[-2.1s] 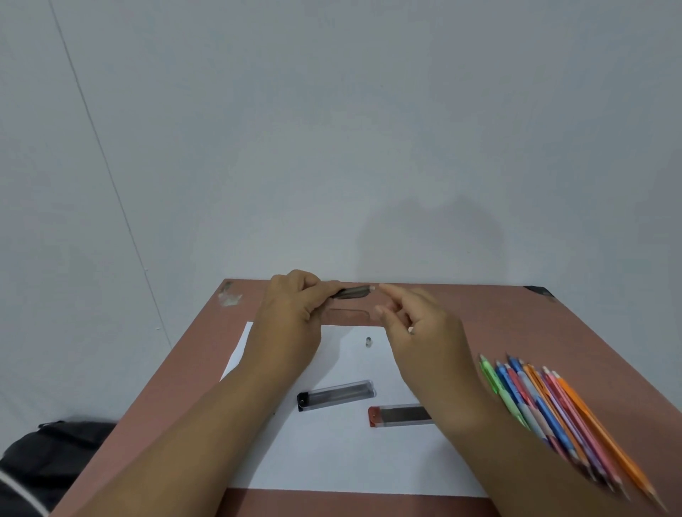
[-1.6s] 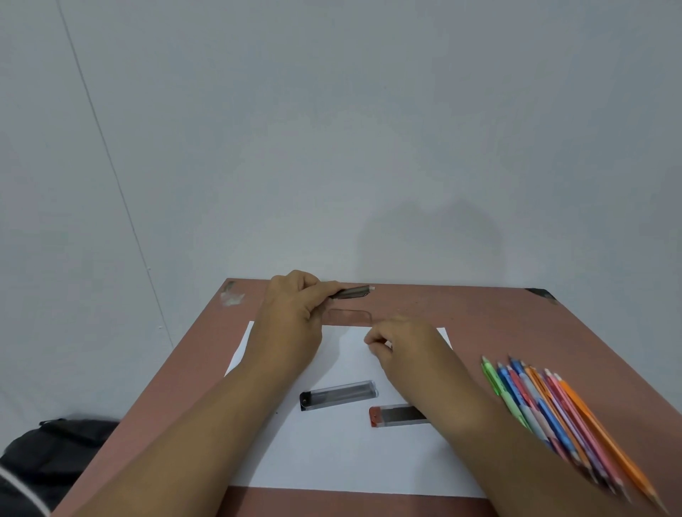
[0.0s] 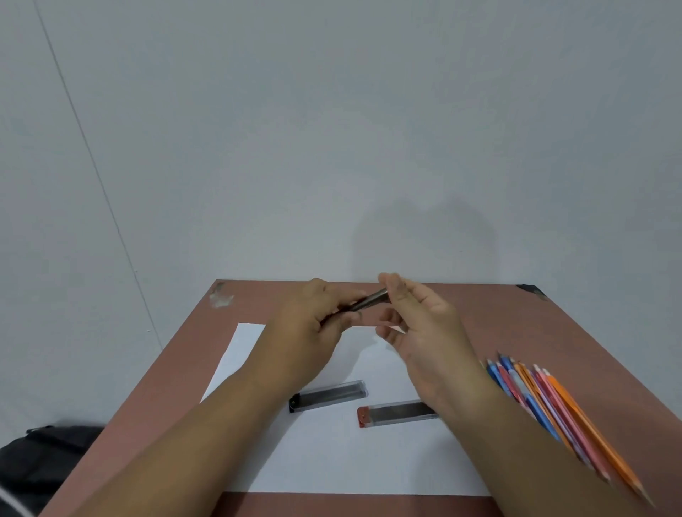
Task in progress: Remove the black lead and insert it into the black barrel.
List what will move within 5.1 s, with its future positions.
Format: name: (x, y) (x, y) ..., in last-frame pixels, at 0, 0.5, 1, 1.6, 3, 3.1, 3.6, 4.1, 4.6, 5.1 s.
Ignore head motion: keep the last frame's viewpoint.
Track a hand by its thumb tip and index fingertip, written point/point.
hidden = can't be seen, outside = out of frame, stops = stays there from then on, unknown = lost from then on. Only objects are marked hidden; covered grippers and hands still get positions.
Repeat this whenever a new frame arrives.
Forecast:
black mechanical pencil: (354, 306) (419, 313) (425, 315) stops
small metal pencil cap: (388, 290) (468, 282) (481, 289) stops
left hand: (351, 312)/(371, 294) (354, 291)/(377, 326) (349, 292)/(383, 340) (346, 294)/(382, 340) (355, 316)/(377, 344) (353, 319)/(378, 344) (354, 319)/(378, 346) (353, 318)/(377, 346) (354, 316)/(379, 344) (352, 338)/(376, 346)
right hand: (389, 278)/(375, 286) (473, 270)/(446, 289) (475, 279)/(462, 299) (478, 282)/(467, 300) (477, 279)/(464, 300) (477, 278)/(462, 299) (475, 281)/(463, 300) (473, 284)/(462, 300) (477, 278)/(462, 299) (474, 287)/(466, 303)

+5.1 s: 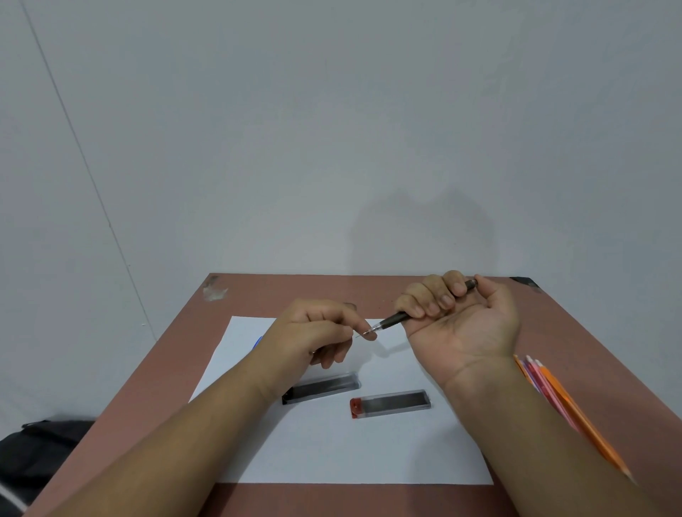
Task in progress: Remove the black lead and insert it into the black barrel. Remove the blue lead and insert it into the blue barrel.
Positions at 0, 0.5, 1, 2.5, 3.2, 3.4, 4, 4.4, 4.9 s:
black mechanical pencil: (420, 307) (420, 307) (419, 308) (607, 399) (607, 425) (607, 432) stops
blue mechanical pencil: (257, 342) (257, 342) (257, 342) (257, 342) (257, 342) (257, 342) (243, 390) (240, 361) (295, 300)
left hand: (345, 329)/(368, 337) (347, 334)/(369, 338) (359, 333)/(368, 340) (543, 416)/(535, 385) (518, 441)/(508, 386) (385, 400)/(379, 359) (232, 418)/(214, 357) (248, 377)/(244, 333) (296, 298)/(286, 319)
right hand: (467, 278)/(458, 294) (467, 278)/(459, 294) (463, 280)/(459, 295) (567, 341)/(559, 324) (555, 370)/(553, 381) (457, 361)/(445, 360) (275, 355)/(249, 354) (297, 336)/(271, 339) (328, 284)/(330, 275)

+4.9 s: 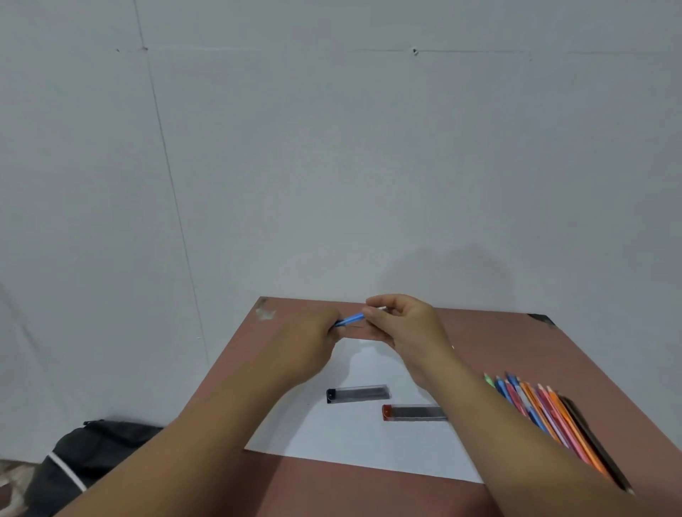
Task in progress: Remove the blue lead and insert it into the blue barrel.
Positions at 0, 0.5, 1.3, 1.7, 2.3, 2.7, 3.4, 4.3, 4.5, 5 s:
blue mechanical pencil: (343, 322) (353, 337) (283, 365) (333, 331) (344, 318) (345, 324) (339, 327) (359, 323) (368, 329) (370, 348)
lead case with black cap: (358, 394) (358, 394) (286, 427) stops
small clear pencil cap: (372, 312) (397, 310) (377, 347) (377, 349) (379, 354) stops
tiny white pencil eraser: hidden (383, 327) (313, 349) (362, 319) (371, 306) (378, 317) (394, 356) stops
left hand: (340, 321)/(331, 337) (355, 341)/(339, 357) (276, 408)/(284, 390) (338, 350)/(313, 351) (340, 320)/(327, 339) (345, 326)/(334, 342) (336, 329)/(326, 344) (343, 327)/(346, 327) (338, 334)/(344, 333) (336, 341)/(346, 338)
right hand: (367, 311)/(367, 304) (399, 313)/(394, 312) (386, 352)/(376, 346) (386, 355)/(376, 350) (382, 349)/(379, 337) (381, 315)/(378, 314) (404, 352)/(403, 366) (396, 317)/(390, 316) (402, 324)/(396, 326) (398, 336)/(392, 340)

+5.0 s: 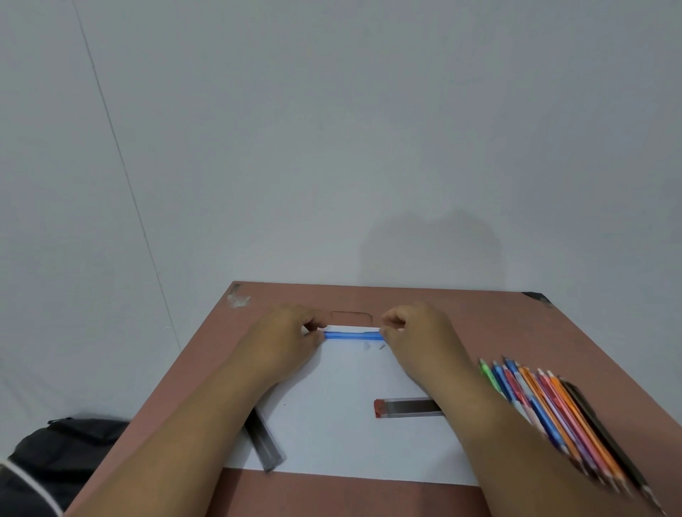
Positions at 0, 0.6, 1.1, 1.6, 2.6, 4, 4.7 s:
lead case with black cap: (262, 439) (262, 439) (281, 405) (309, 374) (326, 321) (340, 309) (338, 301)
left hand: (316, 329)/(328, 325) (305, 321)/(313, 321) (293, 306)/(301, 306) (303, 304)/(312, 307) (311, 290)/(317, 311) (280, 265)/(351, 311) (274, 264)/(346, 311)
right hand: (386, 321)/(379, 326) (264, 446)/(276, 406) (283, 410)/(279, 387) (325, 367)/(325, 376) (342, 339)/(331, 340) (375, 319)/(314, 264) (376, 314)/(308, 254)

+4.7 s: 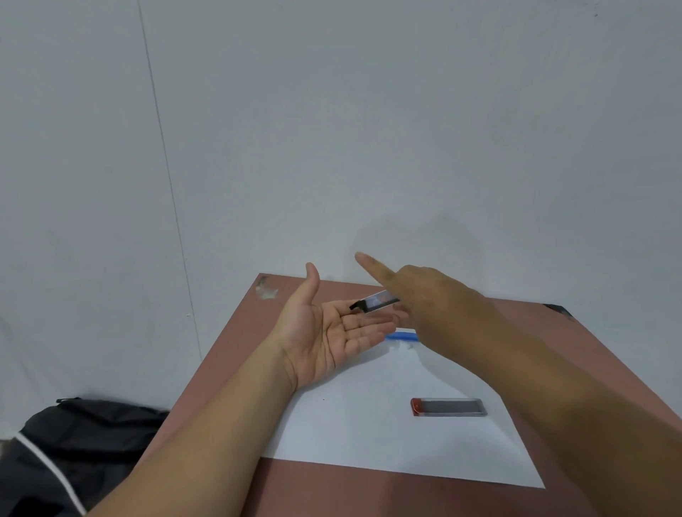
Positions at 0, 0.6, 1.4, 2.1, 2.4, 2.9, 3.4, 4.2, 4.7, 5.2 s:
lead case with black cap: (380, 300) (380, 294) (379, 306) (385, 295) (391, 290) (393, 290) (398, 291) (425, 309) (424, 306) (418, 315)
thin pencil lead: hidden hidden hidden hidden hidden (358, 296) (365, 295) (343, 279) stops
left hand: (319, 259)/(382, 311) (323, 262)/(382, 314) (322, 262)/(382, 314) (332, 268)/(378, 310) (337, 273)/(374, 306) (357, 295)/(368, 300) (357, 298)/(360, 304) (328, 281)/(335, 284) (319, 277)/(326, 278) (320, 278)/(327, 280)
right hand: (412, 316)/(361, 252) (414, 312)/(362, 243) (416, 309)/(360, 271) (416, 307)/(367, 258) (418, 309)/(381, 240) (421, 307)/(387, 244) (421, 301)/(395, 250) (413, 311)/(423, 296) (405, 314)/(433, 269) (401, 322)/(424, 273)

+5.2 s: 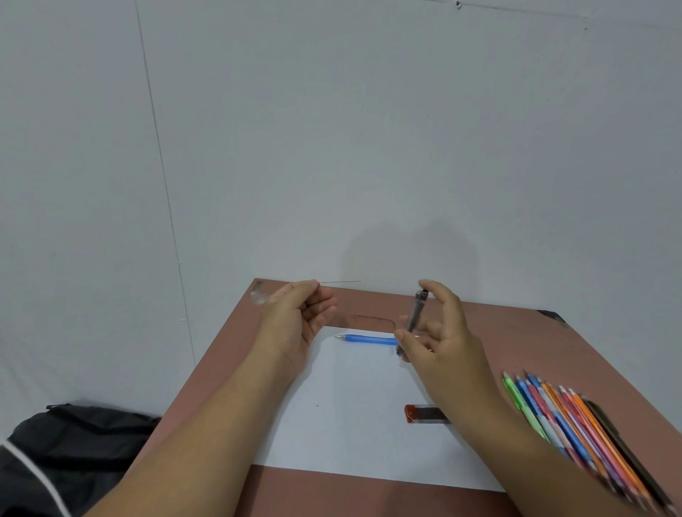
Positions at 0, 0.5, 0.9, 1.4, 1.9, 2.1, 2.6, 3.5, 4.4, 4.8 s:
blue mechanical pencil: (375, 340) (375, 340) (375, 340) (375, 340) (375, 340) (375, 340) (375, 340) (448, 342) (452, 299) (442, 299)
lead case with black cap: (412, 321) (409, 324) (405, 322) (353, 361) (280, 419) (287, 438) stops
thin pencil lead: (337, 281) (333, 280) (328, 276) (313, 268) (289, 260) (306, 265) (362, 289) (423, 295) (436, 281) (427, 291)
left hand: (315, 283)/(322, 285) (313, 282)/(319, 285) (309, 281)/(314, 283) (294, 277)/(298, 278) (270, 271)/(276, 270) (286, 271)/(289, 273) (337, 284)/(342, 290) (383, 324)/(376, 325) (381, 310)/(379, 300) (379, 315)/(381, 302)
right hand: (396, 329)/(418, 279) (397, 331)/(415, 287) (392, 331)/(409, 280) (342, 367)/(344, 326) (277, 431)/(276, 402) (282, 411)/(286, 384) (383, 296)/(390, 286) (428, 306)/(420, 304) (452, 283)/(451, 274) (443, 290)/(440, 286)

